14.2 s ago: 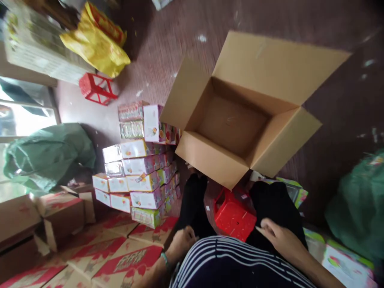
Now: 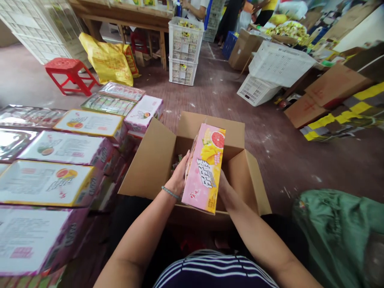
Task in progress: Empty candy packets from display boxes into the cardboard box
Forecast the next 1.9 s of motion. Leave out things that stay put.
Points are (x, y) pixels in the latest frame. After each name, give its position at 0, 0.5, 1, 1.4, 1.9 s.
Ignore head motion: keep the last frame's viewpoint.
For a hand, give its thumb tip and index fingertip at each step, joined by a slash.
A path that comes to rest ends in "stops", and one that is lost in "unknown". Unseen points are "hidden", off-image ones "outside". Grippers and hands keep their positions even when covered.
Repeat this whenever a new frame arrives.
pink and yellow candy display box: (204, 168) (189, 163) (193, 175) (194, 152) (204, 156)
right hand: (208, 155)/(203, 163) (213, 158)/(214, 163) (208, 162)/(213, 168) (197, 194)/(216, 169) (224, 172)/(230, 150)

